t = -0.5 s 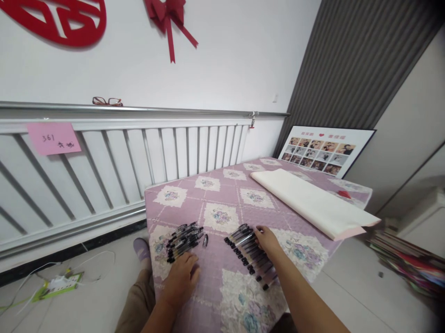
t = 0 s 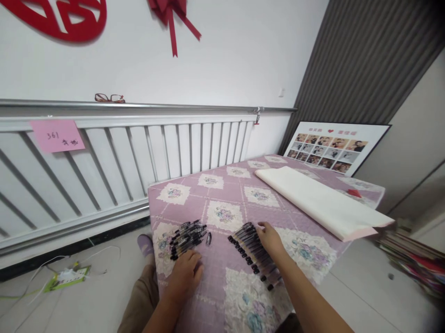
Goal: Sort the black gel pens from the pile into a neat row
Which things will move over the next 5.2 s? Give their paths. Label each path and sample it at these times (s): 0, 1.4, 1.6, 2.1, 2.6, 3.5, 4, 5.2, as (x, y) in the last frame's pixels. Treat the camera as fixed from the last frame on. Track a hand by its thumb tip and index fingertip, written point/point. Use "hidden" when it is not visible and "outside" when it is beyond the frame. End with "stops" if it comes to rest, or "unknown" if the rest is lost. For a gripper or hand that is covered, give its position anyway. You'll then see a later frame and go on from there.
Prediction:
right hand: (256, 227)/(255, 224) (217, 255)/(211, 251) (217, 254)/(213, 249) (203, 246)/(197, 244) (199, 242)/(197, 244) (194, 237)/(193, 238) (217, 250)/(217, 249) (214, 265)/(214, 264)

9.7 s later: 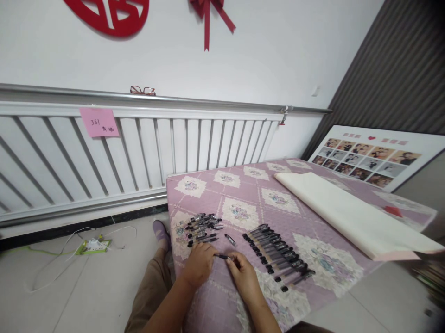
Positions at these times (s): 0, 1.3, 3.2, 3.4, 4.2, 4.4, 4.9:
clear and black pen cap: (230, 240) (230, 240) hidden (242, 251) (231, 257) stops

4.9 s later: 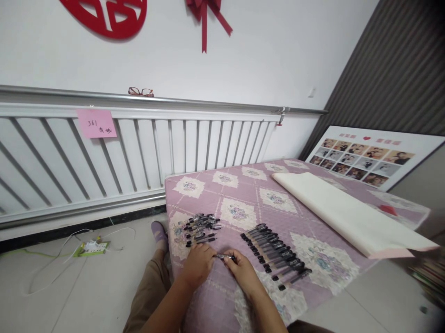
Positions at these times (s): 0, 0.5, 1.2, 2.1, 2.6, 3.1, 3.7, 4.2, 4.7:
black gel pen: (217, 256) (218, 258) (225, 256) (222, 256) (232, 254) hidden hidden hidden hidden
clear and black pen cap: (227, 257) (227, 258) (238, 256) (234, 255) (245, 252) hidden hidden hidden hidden
left hand: (214, 257)/(216, 257) (215, 259)/(215, 259) (211, 257)/(216, 255) (214, 258)/(216, 257) (227, 258)/(228, 258) (263, 249)/(263, 251) (282, 275)/(280, 276) (281, 288)/(281, 287) (266, 255)/(263, 257)
right hand: (224, 257)/(224, 259) (224, 258)/(224, 262) (232, 252)/(231, 254) (287, 272)/(286, 265) (306, 288)/(311, 291) (309, 285)/(315, 291) (320, 280)/(312, 271) (319, 276)/(311, 268) (313, 262)/(305, 258)

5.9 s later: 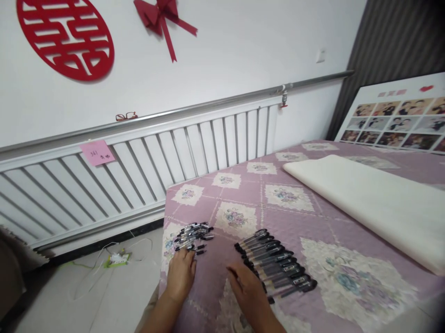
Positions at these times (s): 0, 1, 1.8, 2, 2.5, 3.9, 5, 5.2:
black gel pen: hidden hidden hidden hidden (198, 287) (203, 285) (207, 289) (208, 289)
left hand: (193, 260)/(195, 254) (185, 240)/(188, 239) (189, 247)/(190, 246) (188, 247)/(189, 247) (214, 271)/(209, 274) (208, 285)/(210, 298) (210, 292)/(215, 298) (208, 292)/(214, 295)
right hand: (232, 271)/(226, 267) (220, 273)/(213, 270) (217, 272)/(212, 270) (218, 272)/(212, 269) (212, 274)/(205, 271) (215, 276)/(210, 273) (217, 288)/(209, 287) (217, 288)/(209, 287)

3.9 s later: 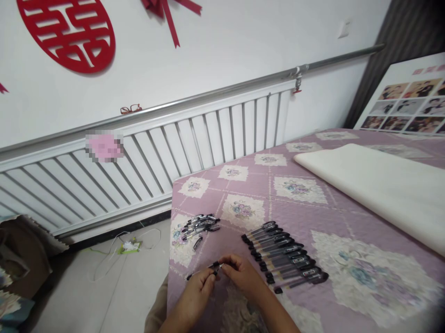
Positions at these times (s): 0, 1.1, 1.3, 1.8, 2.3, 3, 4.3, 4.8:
black gel pen: (211, 274) (215, 278) (215, 278) (213, 276) (213, 275) (213, 276) (188, 261) (191, 247)
left hand: (216, 274)/(218, 286) (218, 280)/(222, 286) (216, 280)/(222, 284) (214, 279)/(222, 276) (214, 278)/(220, 275) (217, 280)/(223, 274) (190, 262)/(192, 265) (195, 247)/(194, 243)
right hand: (222, 266)/(218, 263) (225, 277)/(217, 276) (225, 277)/(217, 276) (220, 268)/(221, 277) (221, 271)/(219, 272) (222, 271)/(219, 274) (236, 248)/(236, 259) (226, 255)/(227, 263)

